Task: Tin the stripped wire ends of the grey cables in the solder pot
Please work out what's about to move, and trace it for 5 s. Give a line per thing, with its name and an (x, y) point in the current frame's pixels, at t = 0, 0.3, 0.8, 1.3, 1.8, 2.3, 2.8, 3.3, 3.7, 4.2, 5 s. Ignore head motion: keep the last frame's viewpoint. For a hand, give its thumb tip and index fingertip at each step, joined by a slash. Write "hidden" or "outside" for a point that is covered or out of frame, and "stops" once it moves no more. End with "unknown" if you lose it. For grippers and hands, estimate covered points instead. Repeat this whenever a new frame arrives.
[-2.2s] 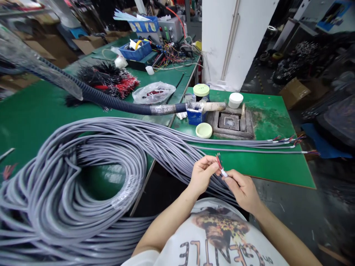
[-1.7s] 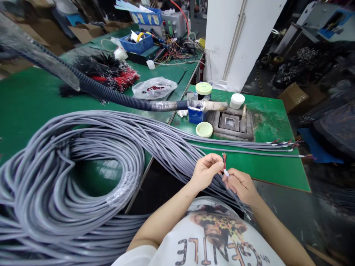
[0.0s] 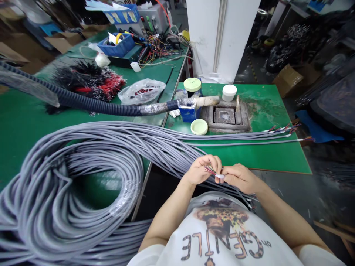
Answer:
grey cable with stripped wire ends: (221, 177) (223, 172) (236, 162) (229, 154) (233, 170) (226, 154) (224, 153) (235, 148) (235, 147) (228, 148) (233, 148)
left hand: (212, 170)/(212, 171) (218, 165)/(215, 165) (231, 159)/(229, 159) (226, 155)/(224, 155) (202, 149)/(202, 150) (204, 153)/(207, 152) stops
right hand: (223, 178)/(217, 183) (224, 176)/(224, 178) (232, 162)/(229, 155) (231, 157)/(226, 156) (218, 136)/(222, 140) (202, 121)/(204, 123) (203, 119)/(206, 121) (230, 110)/(232, 113) (229, 111)/(231, 113) (208, 115)/(212, 118) (220, 109)/(223, 111)

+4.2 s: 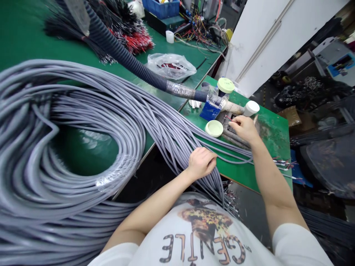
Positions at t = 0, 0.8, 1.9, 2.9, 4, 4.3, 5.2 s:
grey cable with stripped wire ends: (239, 163) (242, 164) (246, 165) (241, 167) (228, 173) (232, 166) (236, 174)
left hand: (214, 159)/(217, 158) (214, 159)/(217, 158) (214, 159)/(217, 158) (239, 149)/(241, 155) (220, 160)/(216, 158) (219, 159)/(212, 160) (237, 178)/(239, 178)
right hand: (231, 123)/(231, 127) (241, 122)/(242, 125) (248, 125)/(249, 130) (245, 171)/(241, 165) (231, 180)/(227, 177) (237, 172)/(233, 170) (236, 164)/(236, 163)

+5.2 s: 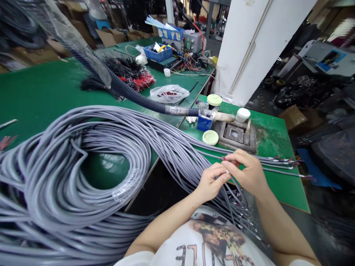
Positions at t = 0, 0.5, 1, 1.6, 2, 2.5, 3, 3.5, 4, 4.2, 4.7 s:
grey cable with stripped wire ends: (227, 172) (218, 168) (255, 147) (240, 137) (238, 136) (251, 130) (251, 130) (259, 174) (231, 178) (230, 179) (234, 186)
left hand: (230, 176)/(234, 177) (215, 163)/(220, 164) (209, 159)/(212, 157) (211, 162)/(213, 160) (211, 163)/(214, 160) (211, 163)/(213, 160) (211, 163)/(213, 161) (213, 160)/(215, 160) (229, 167)/(228, 171) (229, 167)/(227, 172) (232, 169)/(229, 175)
right hand: (225, 163)/(225, 162) (228, 172)/(217, 168) (234, 129)/(230, 128) (215, 122)/(215, 125) (214, 123)/(214, 126) (238, 117)/(237, 120) (242, 121)/(241, 124) (246, 158)/(239, 151) (241, 199)/(231, 192) (239, 200)/(230, 192) (244, 187)/(237, 183)

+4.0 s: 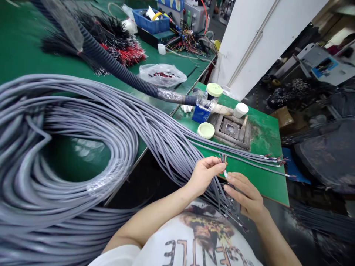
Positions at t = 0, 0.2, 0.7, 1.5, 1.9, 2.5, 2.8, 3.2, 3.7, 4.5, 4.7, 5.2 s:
grey cable with stripped wire ends: (226, 176) (226, 176) (230, 184) (236, 191) (238, 192) (238, 192) (237, 191) (236, 190) (236, 189) (243, 191) (243, 188) (242, 162)
left hand: (226, 165)/(224, 168) (226, 165)/(223, 169) (229, 167)/(225, 173) (232, 170)/(227, 174) (230, 169)/(229, 171) (227, 166)/(227, 164) (228, 165)/(226, 164) (231, 166)/(227, 165) (228, 164)/(225, 165) (224, 159)/(223, 161) (221, 155)/(221, 158) (211, 158)/(213, 157)
right hand: (233, 196)/(226, 190) (231, 197)/(225, 190) (238, 184)/(232, 181) (230, 176)/(233, 183) (231, 174)/(234, 181) (230, 174)/(232, 181) (228, 174)/(231, 181) (226, 173)/(230, 179) (226, 173)/(228, 173) (227, 159)/(228, 162) (224, 154)/(225, 157) (210, 127)/(217, 131)

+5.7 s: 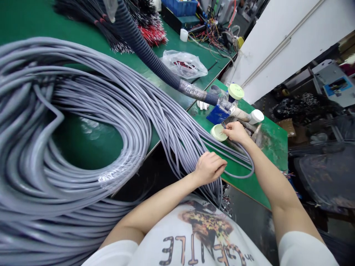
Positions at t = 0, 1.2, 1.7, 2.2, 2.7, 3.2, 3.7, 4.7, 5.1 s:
grey cable with stripped wire ends: (252, 168) (261, 159) (271, 178) (270, 195) (271, 210) (271, 209) (274, 210) (270, 160) (269, 156)
left hand: (225, 167)/(228, 166) (224, 167)/(228, 166) (223, 167)/(228, 166) (225, 167)/(226, 165) (251, 169)/(247, 167) (247, 168)/(243, 167) (250, 170)/(245, 167) (228, 169)/(234, 164) (228, 170)/(234, 165)
right hand: (223, 132)/(226, 134) (245, 134)/(251, 137) (252, 144)/(249, 139) (251, 161)/(249, 145) (244, 172)/(247, 150) (249, 172)/(248, 174) (252, 172)/(251, 172) (246, 139)/(251, 140) (245, 139)/(250, 139)

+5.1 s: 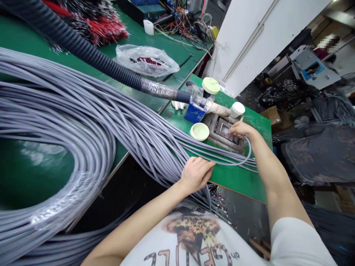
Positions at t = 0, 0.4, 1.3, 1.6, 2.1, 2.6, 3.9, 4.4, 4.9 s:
grey cable with stripped wire ends: (250, 149) (250, 149) (224, 221) hidden hidden hidden hidden hidden hidden
grey cable with stripped wire ends: (280, 192) (280, 192) (280, 192) (302, 204) (301, 219) (263, 242) (274, 259) (276, 252) (291, 244)
left hand: (210, 170)/(216, 164) (210, 170)/(216, 164) (228, 171)/(229, 165) (237, 171)/(233, 169) (224, 207)/(224, 199) (223, 198)/(222, 194) (215, 183)/(209, 184) (214, 182)/(211, 183) (223, 182)/(219, 184)
right hand: (228, 134)/(233, 133) (228, 134)/(233, 133) (265, 232)/(267, 233) (256, 195)/(245, 187) (247, 197)/(240, 198) (220, 201)/(219, 209) (218, 202)/(214, 207) (219, 199)/(215, 203) (223, 187)/(221, 179)

